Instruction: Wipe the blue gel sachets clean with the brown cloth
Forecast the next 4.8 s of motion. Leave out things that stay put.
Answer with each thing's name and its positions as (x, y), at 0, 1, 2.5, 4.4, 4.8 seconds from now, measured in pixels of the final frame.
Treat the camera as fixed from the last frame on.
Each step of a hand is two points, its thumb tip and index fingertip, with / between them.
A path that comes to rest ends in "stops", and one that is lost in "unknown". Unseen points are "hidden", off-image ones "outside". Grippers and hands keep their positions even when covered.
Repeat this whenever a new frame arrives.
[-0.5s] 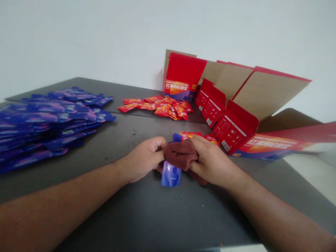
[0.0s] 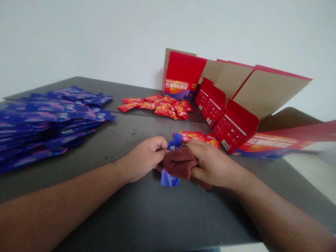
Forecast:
blue gel sachet: (172, 160) (172, 161) (172, 159) (173, 169) (173, 167)
brown cloth: (181, 163) (182, 160) (180, 173) (184, 154) (184, 154)
left hand: (175, 154)/(166, 154) (176, 154)/(167, 154) (172, 155)/(167, 155) (176, 160)/(173, 161) (172, 160)/(169, 160)
right hand: (190, 165)/(187, 163) (191, 163)/(188, 160) (191, 171)/(185, 169) (190, 158)/(179, 148) unknown

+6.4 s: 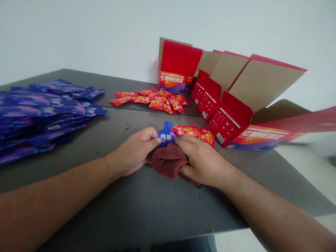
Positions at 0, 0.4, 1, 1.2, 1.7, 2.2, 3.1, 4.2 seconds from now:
brown cloth: (171, 162) (175, 152) (171, 167) (175, 152) (173, 160) (171, 170) (172, 162) (175, 155)
right hand: (179, 162)/(176, 159) (181, 157)/(179, 153) (181, 166)/(176, 163) (184, 156)/(180, 152) (183, 162)/(178, 158) (182, 168)/(176, 164) (183, 162)/(179, 159) (184, 158)/(177, 152)

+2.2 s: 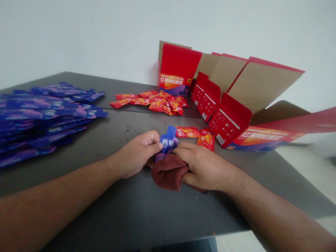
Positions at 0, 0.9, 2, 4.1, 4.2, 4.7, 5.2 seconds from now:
blue gel sachet: (165, 151) (165, 152) (165, 154) (166, 161) (167, 160) (166, 157) (164, 153)
brown cloth: (171, 172) (172, 164) (175, 156) (178, 152) (181, 146) (177, 154) (172, 164)
right hand: (182, 170)/(175, 165) (183, 164)/(179, 160) (184, 159)/(177, 153) (185, 155)/(174, 147) (186, 153)/(175, 144) (186, 159)/(181, 155) (181, 166)/(176, 162)

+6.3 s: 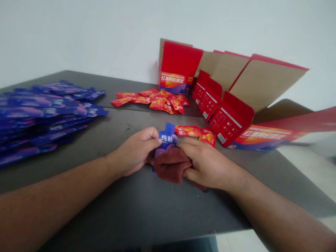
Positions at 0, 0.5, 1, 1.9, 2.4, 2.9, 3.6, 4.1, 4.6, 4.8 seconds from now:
blue gel sachet: (165, 147) (166, 151) (166, 155) (167, 159) (167, 158) (167, 159) (167, 157) (165, 154) (165, 152) (166, 155)
brown cloth: (173, 165) (177, 154) (180, 148) (182, 144) (182, 144) (182, 144) (179, 149) (174, 165) (173, 170) (176, 154)
left hand: (165, 141)/(157, 142) (166, 144)/(158, 143) (168, 146)/(159, 144) (168, 149)/(161, 150) (167, 149)/(160, 149) stops
right hand: (184, 166)/(181, 163) (186, 158)/(182, 154) (186, 153)/(182, 148) (186, 147)/(178, 136) unknown

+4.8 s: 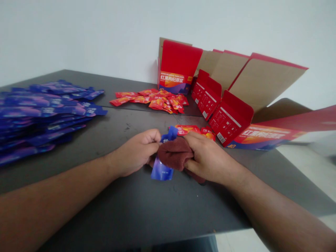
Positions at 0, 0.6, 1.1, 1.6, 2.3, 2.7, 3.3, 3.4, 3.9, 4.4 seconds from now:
brown cloth: (176, 154) (171, 176) (171, 176) (172, 166) (171, 176) (172, 173) (174, 159) (173, 162) (172, 168) (181, 144)
right hand: (185, 159)/(182, 156) (181, 170)/(176, 167) (181, 171)/(175, 167) (183, 167)/(177, 163) (182, 170)/(176, 167) (183, 169)/(177, 165) (185, 162)/(180, 157) (184, 164)/(179, 160) (182, 168)/(178, 164) (185, 151)/(178, 144)

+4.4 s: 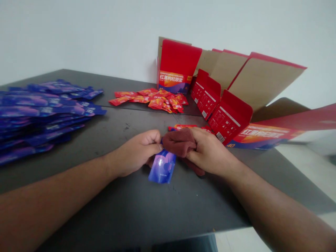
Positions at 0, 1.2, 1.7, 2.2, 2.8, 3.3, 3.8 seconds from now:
brown cloth: (180, 143) (172, 170) (174, 164) (174, 159) (181, 143) stops
right hand: (184, 151)/(178, 144) (183, 166)/(179, 164) (184, 163)/(177, 160) (183, 161)/(175, 156) (185, 149)/(174, 138) (184, 148)/(176, 138) (184, 150)/(176, 141)

